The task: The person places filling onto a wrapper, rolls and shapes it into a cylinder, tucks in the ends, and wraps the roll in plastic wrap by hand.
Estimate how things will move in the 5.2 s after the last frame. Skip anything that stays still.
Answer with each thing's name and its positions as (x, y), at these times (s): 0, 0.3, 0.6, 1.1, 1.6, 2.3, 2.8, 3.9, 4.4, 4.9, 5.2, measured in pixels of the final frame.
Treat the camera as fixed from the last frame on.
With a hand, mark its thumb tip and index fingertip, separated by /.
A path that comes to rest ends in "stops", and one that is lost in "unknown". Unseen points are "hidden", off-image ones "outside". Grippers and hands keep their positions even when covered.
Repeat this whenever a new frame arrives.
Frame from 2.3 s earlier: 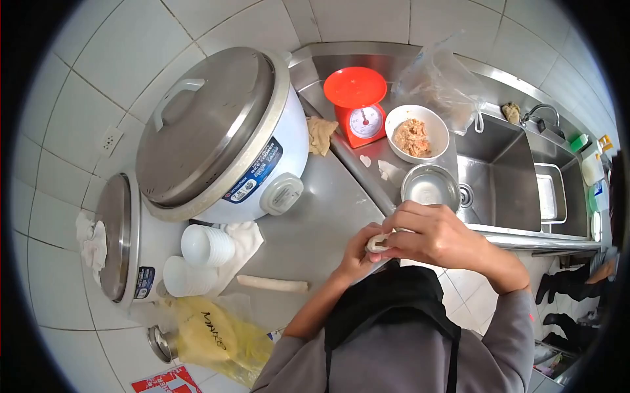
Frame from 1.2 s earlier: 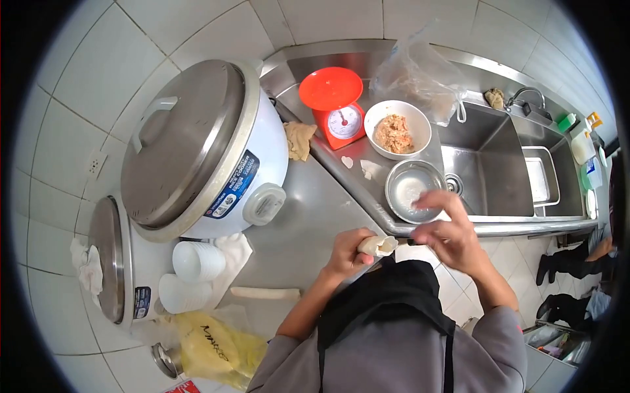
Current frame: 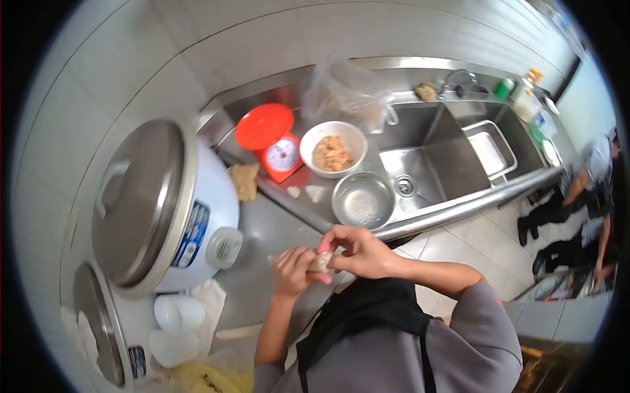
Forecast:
filled spring roll in a pale wrapper: (315, 262) (333, 252) (362, 247) (393, 256) (374, 266) (339, 279) (332, 262) hidden (274, 246) (277, 250) (286, 255)
left hand: (337, 280)/(313, 254) (347, 268)/(328, 242) (368, 262)/(356, 238) (388, 265)/(390, 251) (362, 265)/(382, 250) (334, 287)/(359, 262) (328, 281)/(348, 267) (310, 255)/(305, 244) (275, 242)/(284, 244) (279, 241)/(288, 241) (294, 241)/(289, 240)
right hand: (328, 264)/(323, 252) (344, 251)/(345, 244) (381, 253)/(377, 246) (398, 261)/(391, 253) (392, 265)/(385, 259) (358, 274)/(345, 269) (346, 253)/(340, 239) (311, 260)/(305, 253) (279, 250)/(281, 243) (283, 241)/(287, 234) (300, 252)/(304, 244)

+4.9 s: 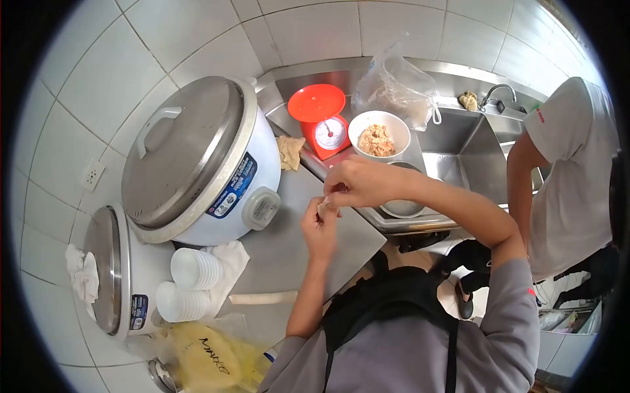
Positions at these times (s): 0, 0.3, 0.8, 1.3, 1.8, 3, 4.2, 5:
filled spring roll in a pale wrapper: (324, 209) (329, 217) (333, 225) (322, 212) (329, 220) (307, 225) (318, 218) (318, 219)
left hand: (326, 202)/(334, 205) (340, 205)/(334, 205) (334, 209)/(336, 209) (309, 202)/(318, 207) (320, 206)/(324, 209) (315, 217)/(299, 201) (312, 226)/(324, 218) (313, 228)/(325, 219)
right hand: (334, 198)/(337, 195) (344, 216)/(349, 209) (340, 218)/(347, 208) (322, 196)/(331, 202) (328, 215)/(338, 209) (360, 177)/(355, 175) (388, 185)/(394, 179) (365, 179)/(374, 175)

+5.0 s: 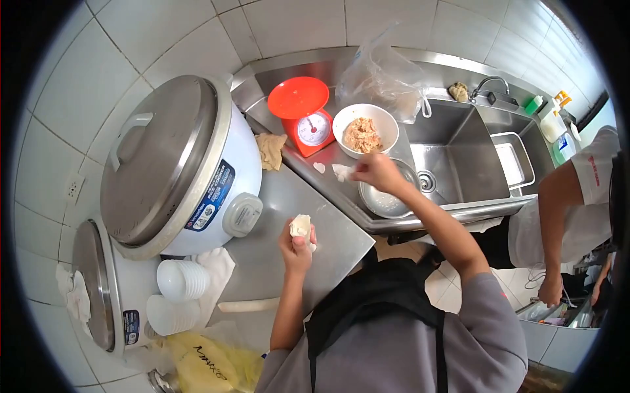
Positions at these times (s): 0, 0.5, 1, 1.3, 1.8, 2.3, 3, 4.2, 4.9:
filled spring roll in a pale wrapper: (302, 230) (310, 223) (319, 223) (311, 229) (326, 225) (330, 232) (314, 245) (314, 253) (314, 254)
left hand: (297, 243)/(309, 228) (304, 235)/(317, 224) (314, 235)/(327, 224) (306, 239)/(318, 228) (323, 242)/(332, 227) (325, 253)/(331, 227) (321, 267)/(314, 233) (315, 272)/(317, 243) (316, 267)/(324, 247)
right hand: (352, 180)/(361, 175) (368, 193)/(368, 190) (358, 178)/(354, 175) (381, 180)/(386, 179) (401, 205)/(407, 202) (357, 248)/(338, 237) (329, 241)/(324, 234) (327, 251)/(319, 247) (324, 255)/(316, 251)

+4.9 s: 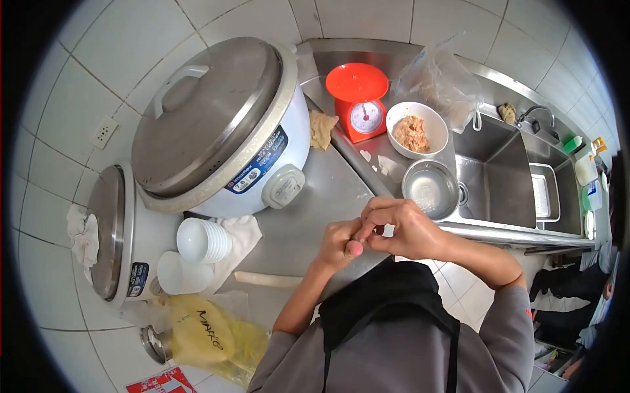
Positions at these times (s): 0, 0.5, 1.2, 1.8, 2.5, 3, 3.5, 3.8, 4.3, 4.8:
filled spring roll in a pale wrapper: (358, 239) (372, 245) (372, 241) (378, 248) (376, 234) (384, 241) (386, 248) (386, 248) (379, 239) (381, 235)
left hand: (360, 253)/(365, 234) (366, 246)/(380, 241) (352, 243)/(376, 243) (362, 247)/(380, 248) (365, 239)/(380, 232) (377, 243)/(384, 237) (376, 247)/(388, 241) (377, 252)/(390, 237) (369, 236)/(387, 231) (370, 234)/(386, 228)
right hand: (370, 242)/(363, 236) (391, 249)/(381, 250) (376, 234)/(370, 235) (385, 249)/(377, 246) (390, 229)/(380, 223) (399, 239)/(387, 235) (400, 246)/(390, 243) (397, 248)/(394, 238) (386, 237)/(387, 226) (392, 236)/(389, 232)

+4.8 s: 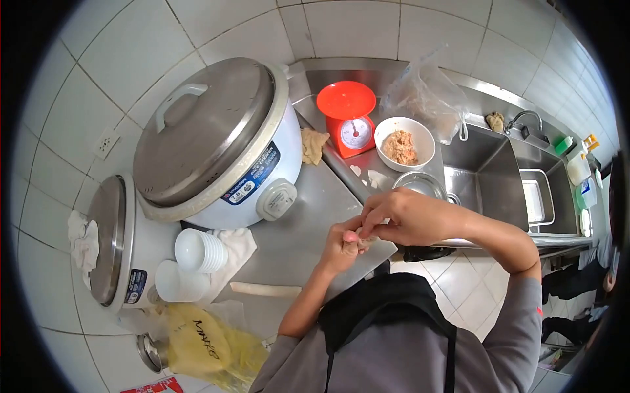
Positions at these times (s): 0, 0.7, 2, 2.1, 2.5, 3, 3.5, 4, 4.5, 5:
filled spring roll in a pale wrapper: (364, 239) (363, 227) (358, 239) (353, 240) (330, 232) (328, 244) (321, 236) (321, 239) (333, 244) (333, 248)
left hand: (353, 237)/(372, 234) (363, 219)/(365, 224) (325, 240)/(366, 230) (323, 245)/(353, 235) (285, 218)/(316, 199) (306, 244)/(296, 236) (312, 237)/(300, 228) (314, 239)/(303, 231) (296, 246)/(286, 239) (299, 247)/(290, 241)
right hand: (374, 238)/(371, 236) (371, 227)/(376, 218) (373, 214)/(363, 210) (381, 206)/(370, 183) (345, 258)/(348, 247) (341, 259)/(339, 240) (320, 245)/(321, 228) (320, 249)/(317, 228) (315, 258)/(306, 241) (357, 256)/(354, 238)

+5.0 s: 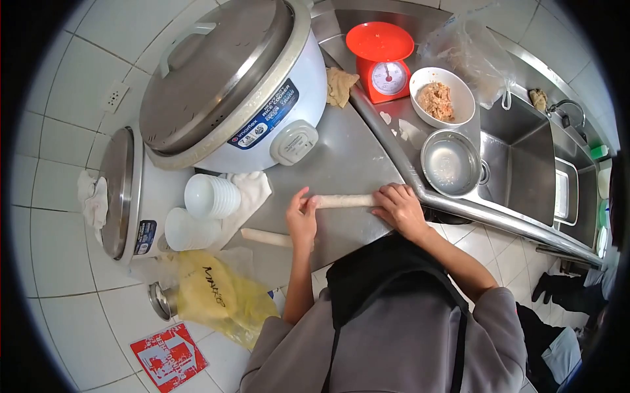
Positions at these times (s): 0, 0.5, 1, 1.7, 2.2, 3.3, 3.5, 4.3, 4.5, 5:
filled spring roll in a pale wrapper: (352, 201) (351, 205) (350, 204) (347, 190) (347, 184) (354, 168) (352, 168) (350, 183) (351, 181) (354, 180)
left hand: (315, 197)/(307, 188) (316, 202)/(307, 194) (314, 202)/(303, 193) (314, 192)/(310, 193) (316, 182)/(313, 183) (327, 159)/(315, 175) (324, 161)/(314, 177) (316, 179)/(312, 188) (321, 190)/(316, 192) (321, 186)/(317, 187)
right hand: (377, 214)/(377, 194) (374, 220)/(366, 198) (370, 217)/(364, 195) (363, 198)/(358, 182) (363, 192)/(359, 174) (370, 188)/(357, 170) (374, 190)/(362, 167) (364, 188)/(355, 175) (361, 187)/(354, 172) (364, 188)/(350, 173)

